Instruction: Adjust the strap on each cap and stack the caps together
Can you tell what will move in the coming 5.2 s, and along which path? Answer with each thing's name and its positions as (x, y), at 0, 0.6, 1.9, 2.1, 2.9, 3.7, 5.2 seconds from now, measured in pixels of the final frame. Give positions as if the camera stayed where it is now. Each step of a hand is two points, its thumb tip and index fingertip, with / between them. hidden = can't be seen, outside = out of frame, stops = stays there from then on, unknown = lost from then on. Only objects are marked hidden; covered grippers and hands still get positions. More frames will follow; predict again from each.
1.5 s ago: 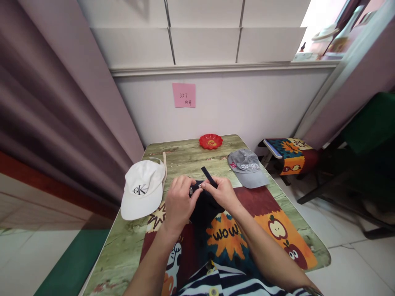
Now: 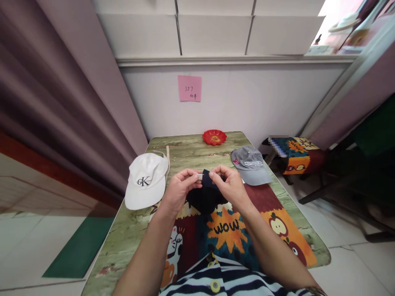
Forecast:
left hand: (201, 176)/(198, 178) (198, 176)/(198, 175) (201, 179)/(200, 177) (201, 178)/(200, 177) (203, 184)/(198, 177) stops
right hand: (210, 173)/(211, 179) (208, 176)/(208, 181) (207, 177)/(206, 183) (207, 178)/(207, 183) (204, 178)/(205, 184) (205, 182)/(205, 187) (203, 176)/(204, 180)

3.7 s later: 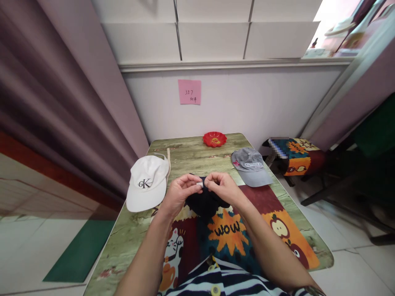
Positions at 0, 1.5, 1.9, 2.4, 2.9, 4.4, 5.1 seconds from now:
navy blue baseball cap: (205, 201) (205, 201) (201, 200) (200, 210) (202, 214) (202, 219) (201, 219)
left hand: (202, 187)/(200, 181) (203, 188)/(198, 179) (199, 189)/(197, 180) (199, 199)/(196, 190) (202, 209)/(199, 197) (199, 214)/(197, 202) (200, 215)/(198, 204)
right hand: (205, 183)/(206, 188) (203, 177)/(205, 182) (200, 182)/(202, 186) (200, 193)/(201, 195) (209, 200)/(210, 206) (211, 212)/(211, 212) (208, 212)/(208, 213)

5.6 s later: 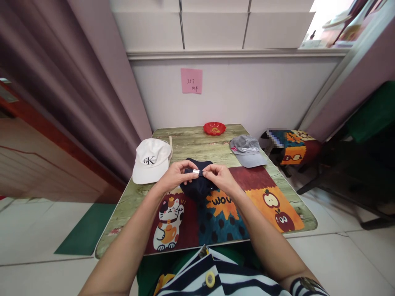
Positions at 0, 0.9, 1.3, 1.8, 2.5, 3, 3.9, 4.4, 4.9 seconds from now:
left hand: (200, 176)/(197, 172) (203, 176)/(199, 172) (201, 174)/(200, 174) (198, 172)/(198, 173) (199, 176)/(199, 169) (199, 173)/(201, 172) (190, 174)/(189, 176) (189, 170)/(188, 173) (177, 150)/(181, 153)
right hand: (203, 174)/(202, 176) (201, 172)/(203, 178) (200, 172)/(203, 176) (205, 172)/(205, 173) (203, 172)/(203, 175) (203, 173)/(203, 175) (212, 169)/(214, 177) (214, 167)/(216, 174) (225, 162)/(219, 163)

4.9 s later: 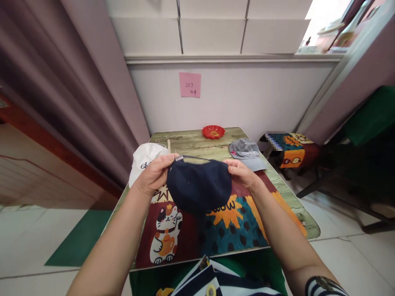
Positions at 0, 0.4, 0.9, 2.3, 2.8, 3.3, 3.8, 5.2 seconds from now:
navy blue baseball cap: (199, 185) (199, 198) (197, 179) (248, 151) stops
white CK baseball cap: (146, 159) (146, 159) (146, 159) (146, 159) (146, 159) (146, 159) (149, 165) (210, 164)
left hand: (176, 157)/(180, 160) (175, 170)/(191, 169) (169, 165)/(188, 161) (203, 181)/(209, 179) (203, 183)/(208, 182) (199, 180)/(199, 179) (144, 153)/(140, 154) (181, 150)/(191, 154)
right hand: (226, 170)/(220, 170) (217, 160)/(211, 165) (220, 190)/(217, 186) (267, 162)/(267, 167) (254, 164)/(256, 167) (216, 157)/(216, 162) (211, 161)/(212, 164) (226, 144)/(207, 143)

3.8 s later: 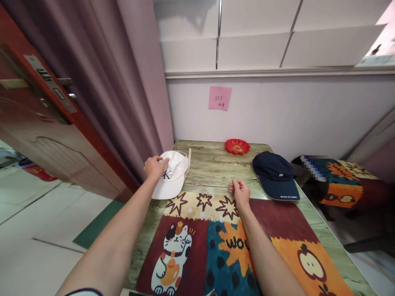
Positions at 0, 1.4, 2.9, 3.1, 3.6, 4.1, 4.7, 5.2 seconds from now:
white CK baseball cap: (170, 173) (234, 191) (233, 194) (232, 195) (232, 197) (234, 199) (235, 198) (234, 191)
left hand: (167, 159)/(163, 160) (203, 166)/(213, 170) (218, 171)/(216, 172) (218, 174)/(217, 174) (216, 177)/(214, 176) (219, 177)/(220, 177) (224, 181)/(228, 177) (222, 183)/(216, 176)
right hand: (234, 180)/(233, 183) (256, 168)/(232, 162) (239, 184)/(235, 183) (230, 200)/(229, 191) (236, 189)/(237, 191) (227, 182)/(226, 185) (227, 179)/(225, 180) (241, 169)/(234, 173)

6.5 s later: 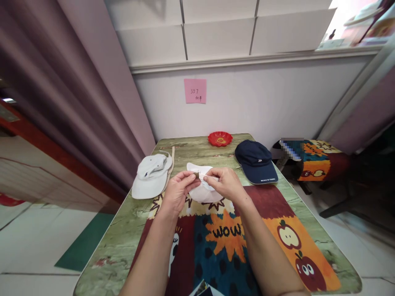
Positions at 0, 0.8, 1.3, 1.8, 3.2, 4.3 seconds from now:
white CK baseball cap: (204, 185) (205, 185) (204, 185) (202, 185) (205, 185) (188, 183)
left hand: (197, 176)/(193, 175) (199, 178)/(196, 177) (194, 176)/(191, 176) (196, 176)/(192, 177) (196, 169)/(194, 172) (161, 161)/(179, 153)
right hand: (206, 177)/(209, 184) (209, 178)/(207, 181) (214, 171)/(210, 177) (209, 179)/(207, 182) (210, 175)/(209, 173) (217, 160)/(206, 163)

